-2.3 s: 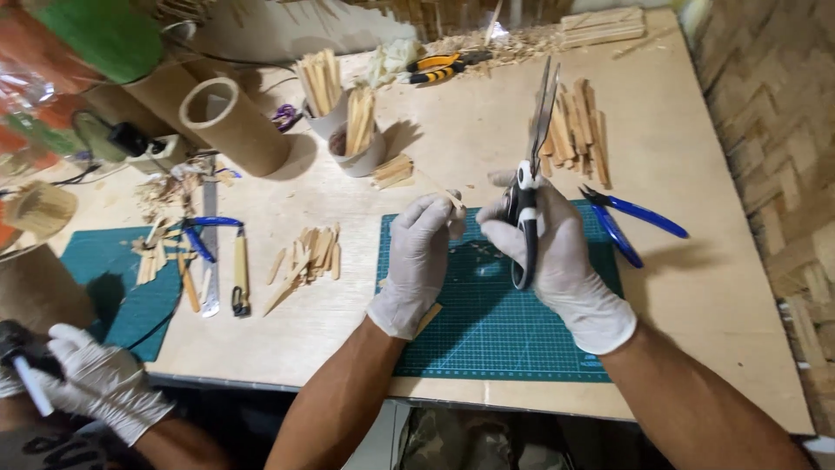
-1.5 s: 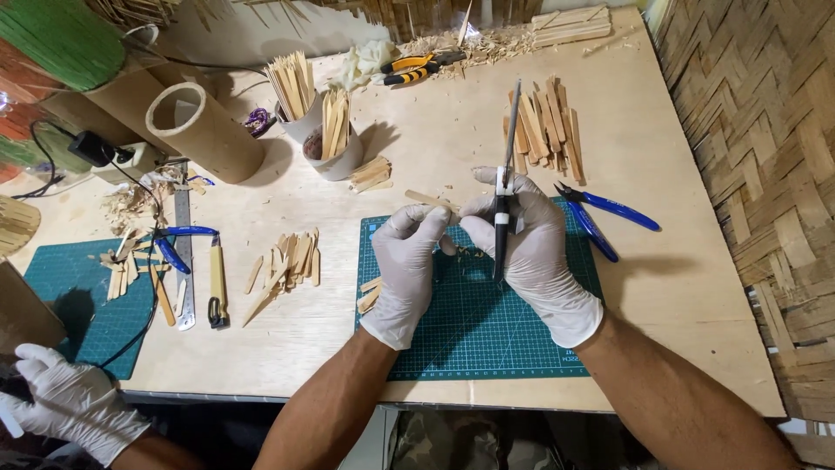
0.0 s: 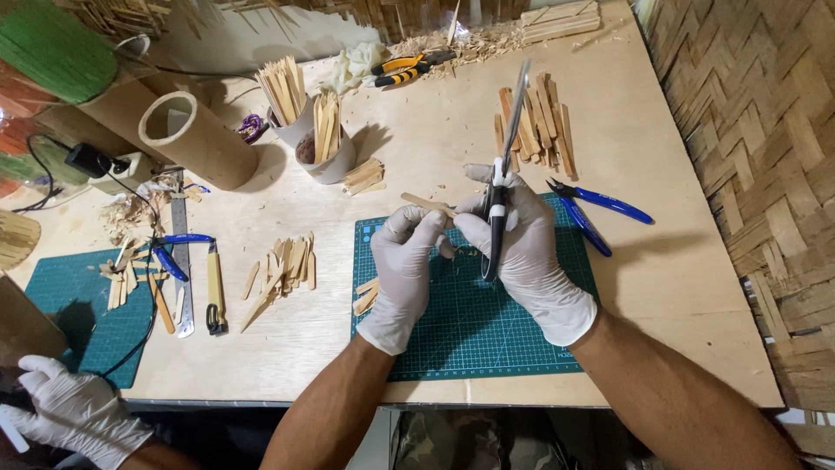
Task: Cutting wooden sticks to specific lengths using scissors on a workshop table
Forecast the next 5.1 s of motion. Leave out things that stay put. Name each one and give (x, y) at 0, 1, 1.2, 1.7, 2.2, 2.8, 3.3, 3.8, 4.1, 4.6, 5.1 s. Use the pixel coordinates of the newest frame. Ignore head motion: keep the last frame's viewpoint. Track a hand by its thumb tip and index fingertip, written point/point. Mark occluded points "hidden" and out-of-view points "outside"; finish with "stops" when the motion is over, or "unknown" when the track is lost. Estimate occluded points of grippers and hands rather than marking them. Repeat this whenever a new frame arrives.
black and white scissors: (500, 183) (502, 175) (501, 180) (484, 199) (490, 194) (473, 210) (481, 197) (506, 177) (490, 177) (479, 189) (481, 175)
pale wooden stick: (427, 204) (425, 211) (422, 212) (422, 211) (423, 212) (432, 219) (448, 218) (463, 213) (450, 227) stops
left hand: (444, 209)/(444, 216) (447, 213)/(443, 205) (445, 211)/(438, 199) (441, 214)/(432, 199) (443, 213)/(433, 198) (455, 219)/(446, 207) (420, 212)/(458, 202) (462, 222)/(464, 209) (449, 223)/(442, 192) (439, 212)/(451, 207) (466, 225)/(455, 214)
right hand: (453, 217)/(467, 175) (456, 211)/(468, 172) (452, 212)/(467, 168) (440, 226)/(453, 179) (444, 224)/(458, 176) (467, 205)/(475, 162) (482, 208)/(492, 154) (476, 201)/(488, 159) (458, 235)/(458, 187) (464, 237)/(461, 194) (479, 210)/(483, 177)

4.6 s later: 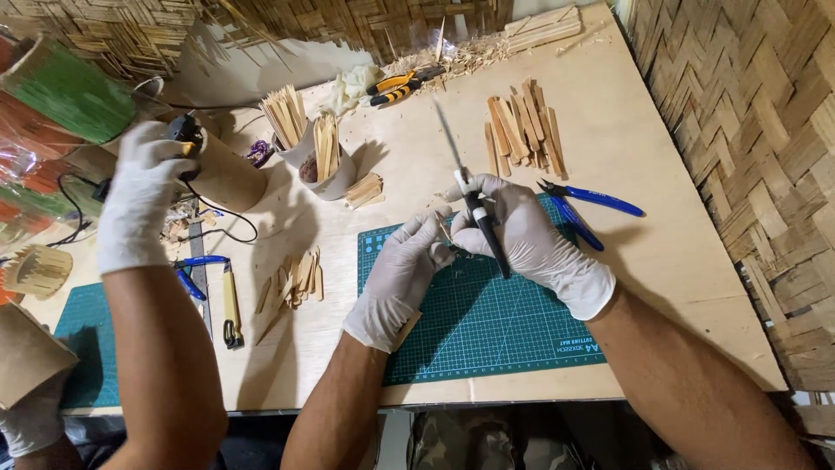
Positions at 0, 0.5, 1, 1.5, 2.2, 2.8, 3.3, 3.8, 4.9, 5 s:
black and white scissors: (468, 193) (468, 180) (492, 166) (484, 174) (475, 176) (469, 188) (468, 190) (473, 182) (438, 238) (438, 241)
pale wooden stick: (444, 228) (446, 231) (460, 224) (458, 224) (453, 235) (443, 224) (415, 212) (414, 215) (361, 204) (359, 204)
left hand: (434, 218)/(446, 213) (459, 228)/(448, 218) (474, 241)/(464, 226) (463, 230)/(466, 219) (452, 237)/(442, 197) (445, 222)/(452, 222) (411, 211)/(415, 217) (430, 210)/(430, 221) (376, 201)/(386, 211) (375, 201)/(386, 211)
right hand: (458, 240)/(452, 199) (469, 213)/(470, 182) (470, 208)/(478, 168) (463, 217)/(467, 174) (459, 239)/(450, 198) (463, 237)/(457, 197) (455, 236)/(453, 197) (447, 228)/(454, 185) (425, 274)/(427, 250) (420, 278)/(425, 247)

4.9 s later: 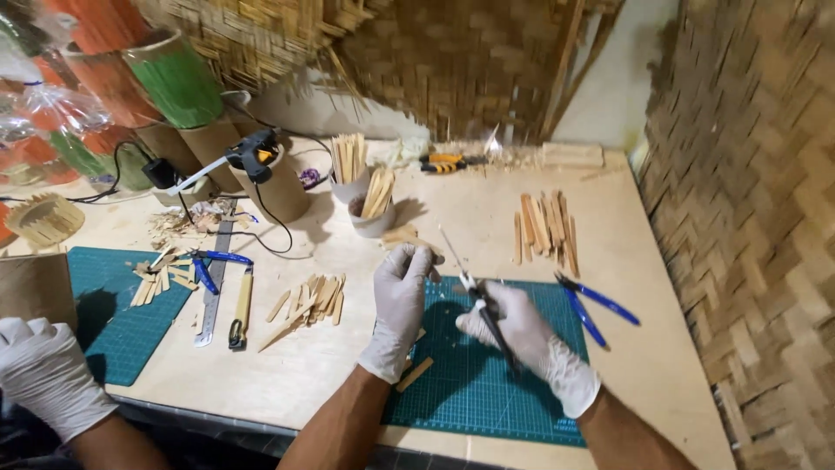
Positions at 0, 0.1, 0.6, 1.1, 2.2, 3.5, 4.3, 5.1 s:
left hand: (434, 245)/(440, 256) (432, 245)/(439, 256) (439, 248)/(445, 261) (440, 253)/(446, 265) (446, 256)/(450, 267) (448, 256)/(452, 272) (446, 257)/(450, 273) (454, 252)/(457, 265)
right hand: (454, 320)/(458, 301) (450, 323)/(456, 298) (454, 327)/(453, 296) (456, 321)/(455, 291) (454, 322)/(454, 295) (451, 323)/(458, 291) (447, 321)/(454, 294) (458, 310)/(457, 280)

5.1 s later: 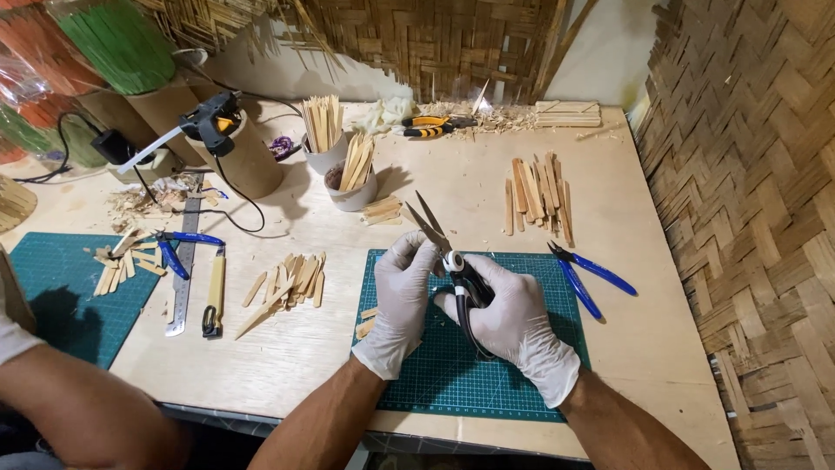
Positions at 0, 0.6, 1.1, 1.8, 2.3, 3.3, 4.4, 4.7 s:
black and white scissors: (455, 265) (477, 270) (476, 271) (476, 272) (474, 275) (482, 264) (512, 229) (516, 228)
pale wooden stick: (417, 223) (431, 224) (435, 225) (434, 222) (431, 220) (467, 260) (462, 239) (483, 244)
left hand: (442, 231)/(446, 245) (442, 238)/(445, 246) (449, 246)/(447, 252) (447, 247)/(448, 253) (446, 242)/(446, 246) (468, 268)/(466, 270) (467, 257)/(468, 261) (477, 264)/(480, 267)
right hand: (448, 293)/(447, 261) (465, 307)/(459, 287) (471, 314)/(465, 283) (473, 311)/(465, 298) (464, 328)/(453, 271) (479, 267)/(478, 231) (484, 261)/(490, 221) (485, 258)/(495, 221)

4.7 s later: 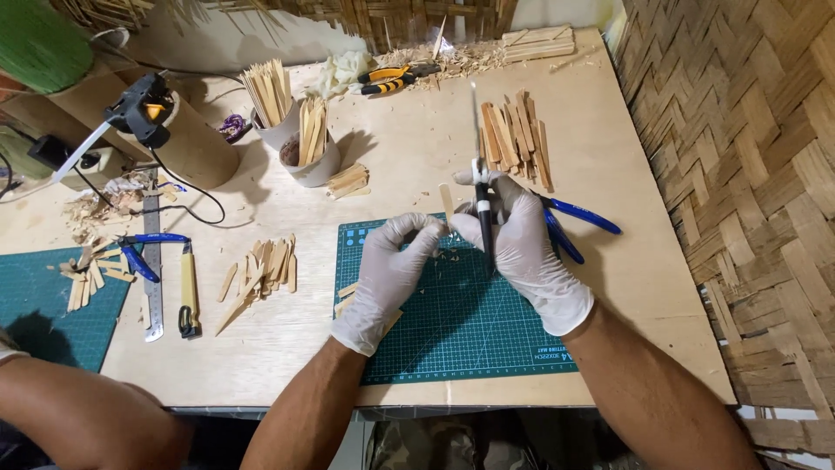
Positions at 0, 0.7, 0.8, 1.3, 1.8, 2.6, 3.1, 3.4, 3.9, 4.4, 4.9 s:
black and white scissors: (480, 181) (487, 168) (486, 166) (481, 170) (481, 169) (516, 186) (523, 222) (520, 226) (512, 233) (505, 234) (417, 288)
pale wooden stick: (447, 204) (322, 177) (323, 176) (338, 181) (350, 185) stops
brown wooden stick: hidden hidden hidden hidden hidden hidden hidden hidden hidden (366, 282) (400, 326)
left hand: (444, 226)/(447, 229) (330, 179)/(330, 181) (333, 183)/(331, 182) (346, 182)/(346, 187) (361, 213)/(357, 209) (358, 298)/(360, 282) (352, 286)/(352, 275) (378, 302)/(379, 291) (380, 290)/(382, 283) (364, 284)/(369, 275) (402, 324)/(401, 315)
right hand: (451, 218)/(457, 177) (465, 196)/(481, 163) (468, 195)/(485, 161) (476, 189)/(489, 159) (473, 192)/(485, 159) (492, 220)/(512, 200) (500, 247)/(522, 217) (500, 248)/(518, 216) (495, 255)/(512, 221) (485, 258)/(501, 224) (401, 328)/(401, 279)

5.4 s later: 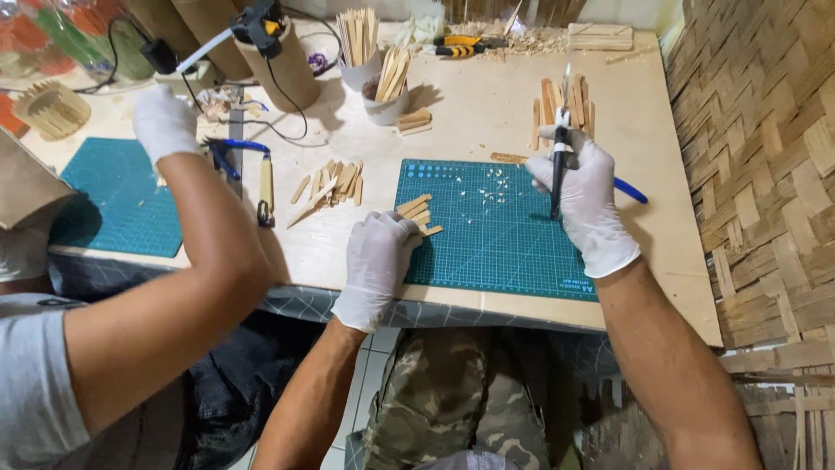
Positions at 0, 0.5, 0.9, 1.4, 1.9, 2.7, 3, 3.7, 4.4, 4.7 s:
black and white scissors: (561, 136) (563, 100) (562, 109) (515, 149) stops
brown wooden stick: (510, 158) (498, 123) (502, 83) (482, 92) (482, 94) stops
left hand: (422, 241)/(415, 235) (501, 138)/(498, 132) (511, 84)/(511, 91) (486, 93)/(486, 103) (489, 96)/(489, 109) (488, 101)/(490, 114) stops
right hand: (527, 159)/(545, 131) (516, 129)/(536, 103) (528, 136)/(541, 112) (491, 180)/(504, 176) (487, 176)/(500, 176) (493, 177)/(497, 170) (498, 179)/(499, 164) (495, 177)/(496, 158) (495, 177)/(498, 161) (494, 174)/(505, 153)

